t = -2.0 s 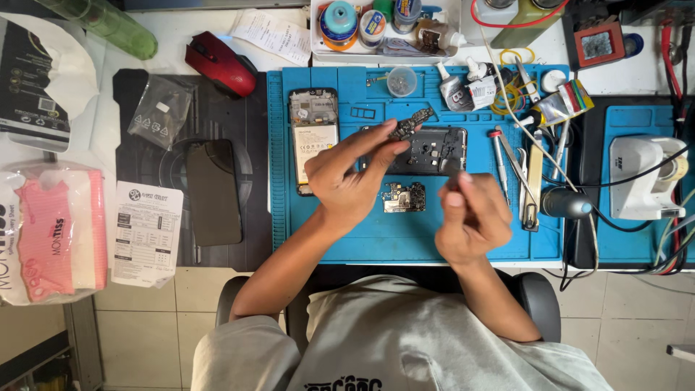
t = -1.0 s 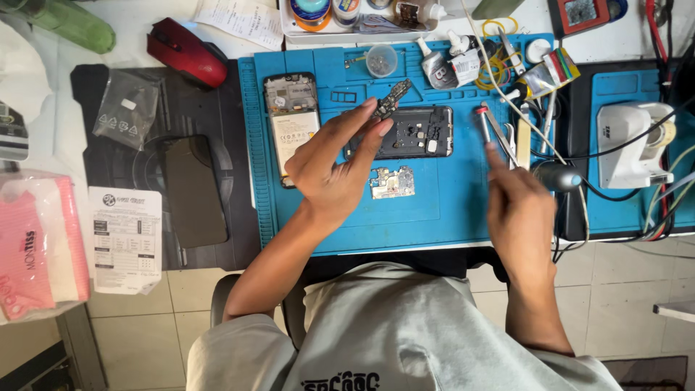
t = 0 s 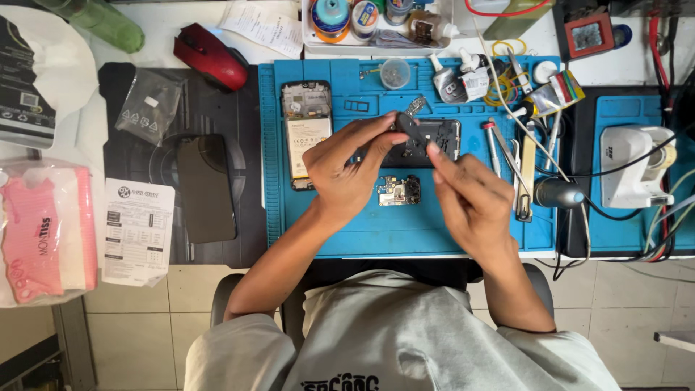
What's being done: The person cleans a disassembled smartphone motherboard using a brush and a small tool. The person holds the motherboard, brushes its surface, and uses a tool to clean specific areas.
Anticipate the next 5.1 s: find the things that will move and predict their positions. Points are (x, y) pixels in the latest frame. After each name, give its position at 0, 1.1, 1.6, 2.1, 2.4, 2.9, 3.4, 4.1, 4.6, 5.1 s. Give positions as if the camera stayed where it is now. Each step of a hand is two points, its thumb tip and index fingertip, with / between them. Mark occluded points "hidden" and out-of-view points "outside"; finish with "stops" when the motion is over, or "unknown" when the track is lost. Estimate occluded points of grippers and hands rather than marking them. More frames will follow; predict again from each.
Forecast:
small dark circuit board: (408, 113) (403, 128) (404, 130) (408, 138) (403, 138) (406, 136) (409, 135) (439, 149) (429, 141) (390, 116)
black cleaning brush: (422, 141) (447, 136) (434, 145) (428, 152) (426, 156) (439, 150) (479, 125) (496, 107) (480, 115) (427, 133)
left hand: (398, 135)/(389, 112) (396, 147)/(393, 127) (399, 145)/(393, 124) (406, 147)/(375, 98) (403, 145)/(367, 89) (400, 142)/(370, 85) (405, 144)/(390, 100) (418, 155)/(420, 146) (415, 149)/(412, 119) (395, 127)/(386, 100)
right hand: (439, 169)/(436, 142) (451, 169)/(449, 147) (444, 175)/(443, 151) (440, 180)/(437, 153) (445, 176)/(443, 151) (449, 175)/(451, 152) (463, 155)/(475, 125) (466, 144)/(462, 147) (451, 145)/(452, 130) (434, 164)/(439, 137)

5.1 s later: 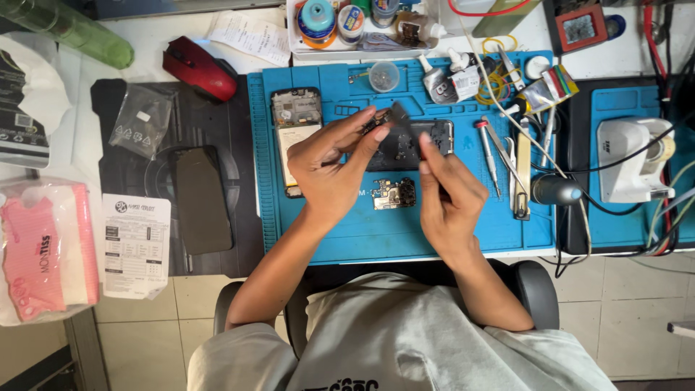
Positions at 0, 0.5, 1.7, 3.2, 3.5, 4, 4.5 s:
small dark circuit board: (377, 122) (379, 123) (408, 145) (397, 136) stops
black cleaning brush: (416, 136) (423, 134) (454, 121) (446, 137) (439, 150) (434, 148) (455, 129)
left hand: (383, 132)/(372, 106) (381, 137)/(370, 110) (407, 152)/(404, 114) (395, 149)/(405, 132) (398, 152)/(406, 139) (401, 155)/(405, 147) (397, 152)/(408, 134)
right hand: (425, 166)/(427, 140) (429, 163)/(431, 137) (428, 152)/(427, 148) (459, 161)/(450, 140) (457, 161)/(450, 141) (459, 162)/(454, 142) (460, 159)/(460, 135)

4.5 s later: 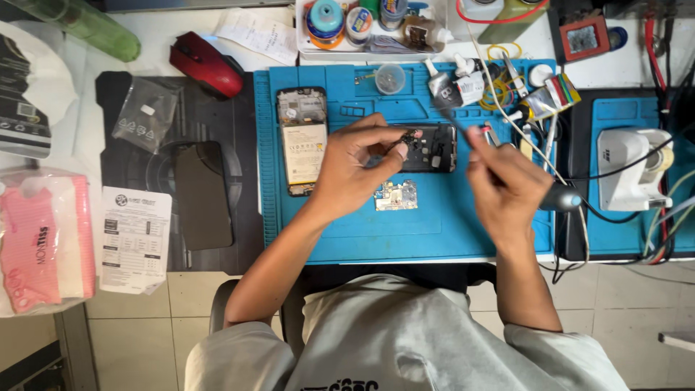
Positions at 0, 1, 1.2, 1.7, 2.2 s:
black cleaning brush: (465, 131) (443, 150) (451, 151) (454, 158) (449, 156)
right hand: (468, 161)/(469, 137) (455, 172)/(453, 147) (464, 169)/(463, 145) (468, 176)/(466, 152) (463, 172)/(465, 149)

